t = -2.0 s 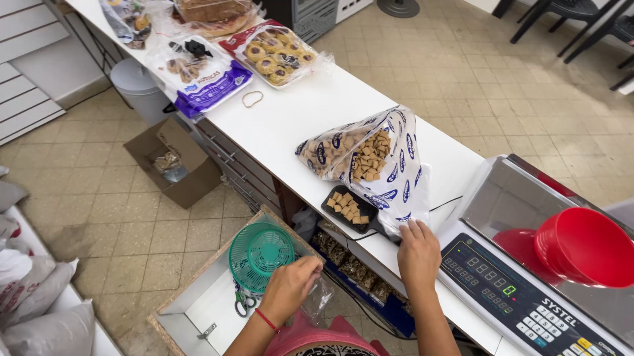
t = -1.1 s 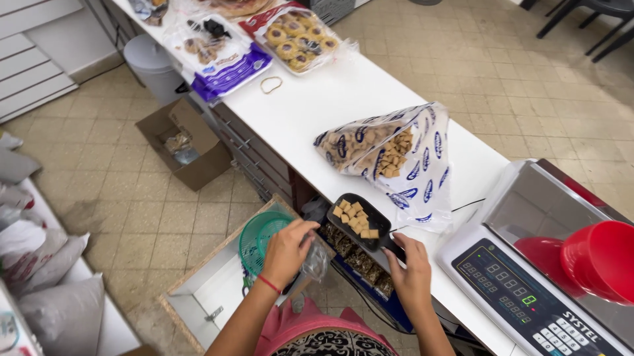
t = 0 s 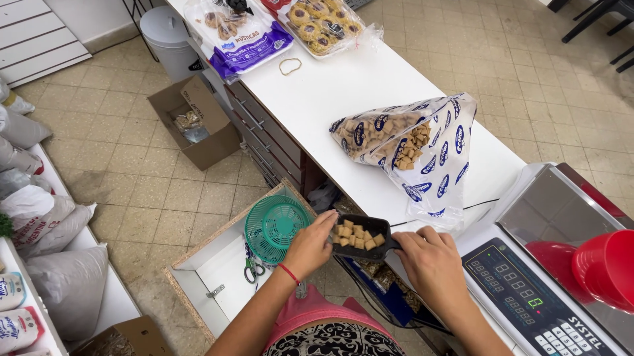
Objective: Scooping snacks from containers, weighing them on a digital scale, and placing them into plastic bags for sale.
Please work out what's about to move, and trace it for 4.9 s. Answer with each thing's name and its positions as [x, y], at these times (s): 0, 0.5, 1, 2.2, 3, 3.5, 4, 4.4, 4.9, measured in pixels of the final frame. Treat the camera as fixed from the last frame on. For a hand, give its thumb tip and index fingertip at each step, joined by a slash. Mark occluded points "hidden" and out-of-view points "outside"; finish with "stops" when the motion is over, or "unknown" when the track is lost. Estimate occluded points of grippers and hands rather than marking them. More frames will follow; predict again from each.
black plastic scoop: [365, 238] [423, 252] outside [454, 207] [416, 162] [397, 163] [395, 151] [408, 141] [436, 159]
small clear plastic bag: [330, 242] [353, 240] [560, 244] [613, 286] stops
large blue-printed bag of snacks: [408, 148] [408, 148] [408, 148] [408, 148] [397, 138] [400, 140] [386, 139] [385, 133] [384, 128]
left hand: [324, 242]/[337, 213] [343, 249]/[364, 220] outside [361, 163]/[367, 152] [355, 145]/[361, 98] [353, 136]/[360, 104] [347, 137]/[347, 106] [348, 132]/[341, 106] [343, 136]/[327, 102]
right hand: [394, 249]/[396, 237] [463, 282]/[463, 262] outside [468, 252]/[474, 238] [430, 191]/[434, 176] [408, 196]/[407, 177] [395, 167]/[396, 166] [407, 162]/[417, 155] [443, 189]/[450, 185]

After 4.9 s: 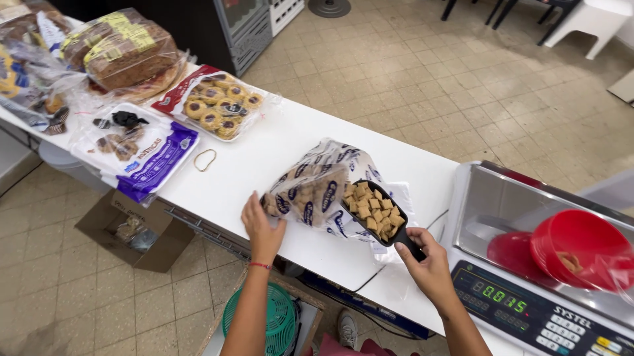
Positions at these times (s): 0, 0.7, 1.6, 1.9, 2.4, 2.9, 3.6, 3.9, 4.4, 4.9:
black plastic scoop: [379, 215] outside outside outside outside outside outside outside [427, 285] [365, 219]
small clear plastic bag: [589, 267] [589, 267] [580, 267] [577, 269] [560, 271] [566, 271] [574, 271] [590, 267] stops
large blue-printed bag of snacks: [322, 188] [348, 182] [348, 182] [348, 182] [348, 182] [348, 182] [348, 182] [348, 182] [348, 182] [326, 191]
left hand: [285, 216]/[255, 191] [503, 271]/[520, 256] outside outside outside outside outside outside [317, 271]/[306, 250] [285, 235]/[265, 192]
right hand: [397, 245]/[402, 234] outside outside outside outside outside outside outside [462, 320]/[460, 301] [387, 240]/[387, 227]

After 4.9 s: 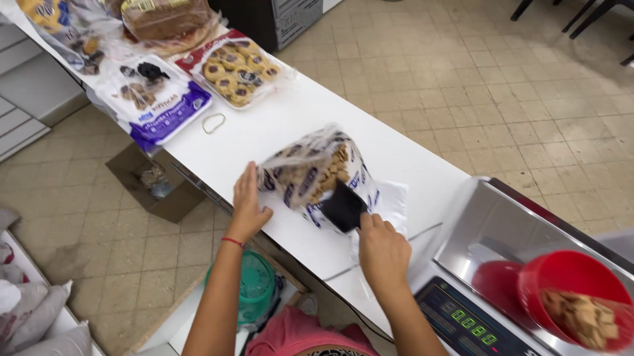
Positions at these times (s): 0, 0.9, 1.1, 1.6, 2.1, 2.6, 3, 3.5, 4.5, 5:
black plastic scoop: [344, 208] [323, 199] [321, 202] [398, 265] outside outside outside outside outside outside
small clear plastic bag: [586, 318] [586, 318] [586, 318] [586, 318] [586, 318] [586, 318] outside outside outside outside
left hand: [267, 207]/[253, 161] [277, 184]/[270, 155] [279, 185]/[269, 155] [269, 211]/[255, 174] [550, 334]/[633, 342] outside outside outside [604, 314]/outside [517, 303]/[531, 302]
right hand: [361, 234]/[364, 221] [324, 215]/[329, 206] [337, 227]/[344, 216] [421, 311]/[431, 296] outside outside outside outside outside outside

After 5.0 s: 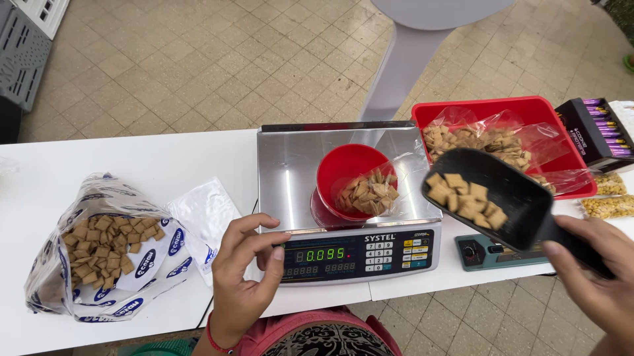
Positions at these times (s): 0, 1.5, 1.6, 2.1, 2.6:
black plastic scoop: [493, 202] [500, 215] [503, 223] [504, 252] [513, 287]
small clear plastic bag: [374, 190] [374, 190] [374, 190] [374, 190] [394, 187]
left hand: [279, 248]/[287, 238] [288, 254]/[298, 245] [290, 252]/[300, 245] [375, 245]/[356, 170] [410, 236]/[399, 150]
right hand: [548, 245]/[554, 218] [544, 259]/[558, 236] [546, 267]/[561, 247] [540, 300]/[554, 279] [534, 338]/[551, 326]

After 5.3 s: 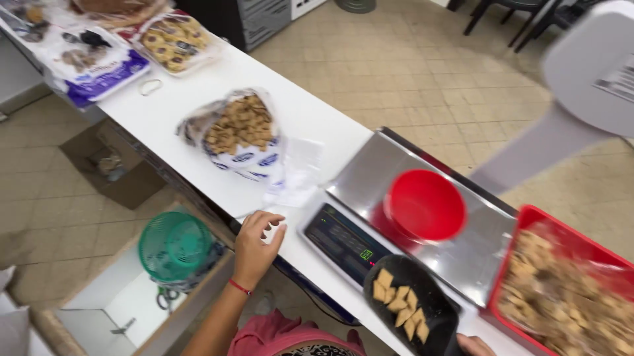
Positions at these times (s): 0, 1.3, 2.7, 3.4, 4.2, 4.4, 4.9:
black plastic scoop: [413, 308] [239, 153] stops
small clear plastic bag: hidden [238, 184] [237, 256] [242, 277] [257, 301] [242, 308] [265, 306]
left hand: [282, 226]/[284, 220] [236, 197]/[236, 197] [221, 246]/[223, 235] [248, 305]/[254, 289] [240, 308]/[253, 294] [238, 310]/[255, 297] [231, 317]/[260, 302]
right hand: [456, 351]/[444, 342] [234, 208]/[246, 188] [251, 247]/[256, 250] [249, 300]/[251, 294] [277, 298]/[278, 299] [230, 334]/[227, 320] [232, 337]/[237, 313]

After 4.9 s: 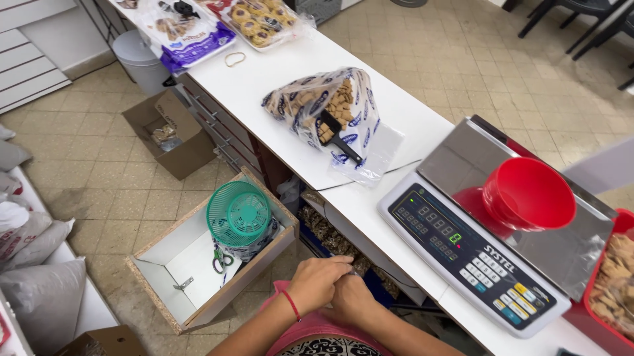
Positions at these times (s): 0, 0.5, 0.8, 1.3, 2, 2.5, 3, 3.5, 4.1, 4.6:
black plastic scoop: [330, 131] [329, 133] [318, 134] [361, 145] [354, 121] [359, 116] [331, 135] [322, 125] [342, 140] [381, 170]
small clear plastic bag: [352, 277] [280, 189] [248, 84] [326, 58] [287, 74] [291, 67] [291, 60] [275, 62] [264, 53] [293, 63]
large blue-printed bag of snacks: [327, 111] [327, 111] [327, 111] [329, 113] [329, 101] [330, 95] [334, 85] [313, 87] [321, 92] [321, 92]
left hand: [326, 281]/[350, 272] [270, 190]/[281, 166] [246, 94]/[233, 66] [315, 58]/[315, 61] [290, 129]/[280, 78] [297, 122]/[280, 69] [307, 107]/[283, 66] [285, 108]/[265, 66] [246, 60]/[252, 29] [273, 73]/[289, 35]
right hand: [316, 302]/[320, 281] [351, 160]/[354, 146] [335, 145]/[339, 139] [363, 143]/[370, 142] [363, 127]/[355, 132] [371, 133]/[367, 129] [339, 138]/[332, 131] [327, 126]/[329, 126] [340, 139]/[345, 139] [389, 188]/[397, 182]

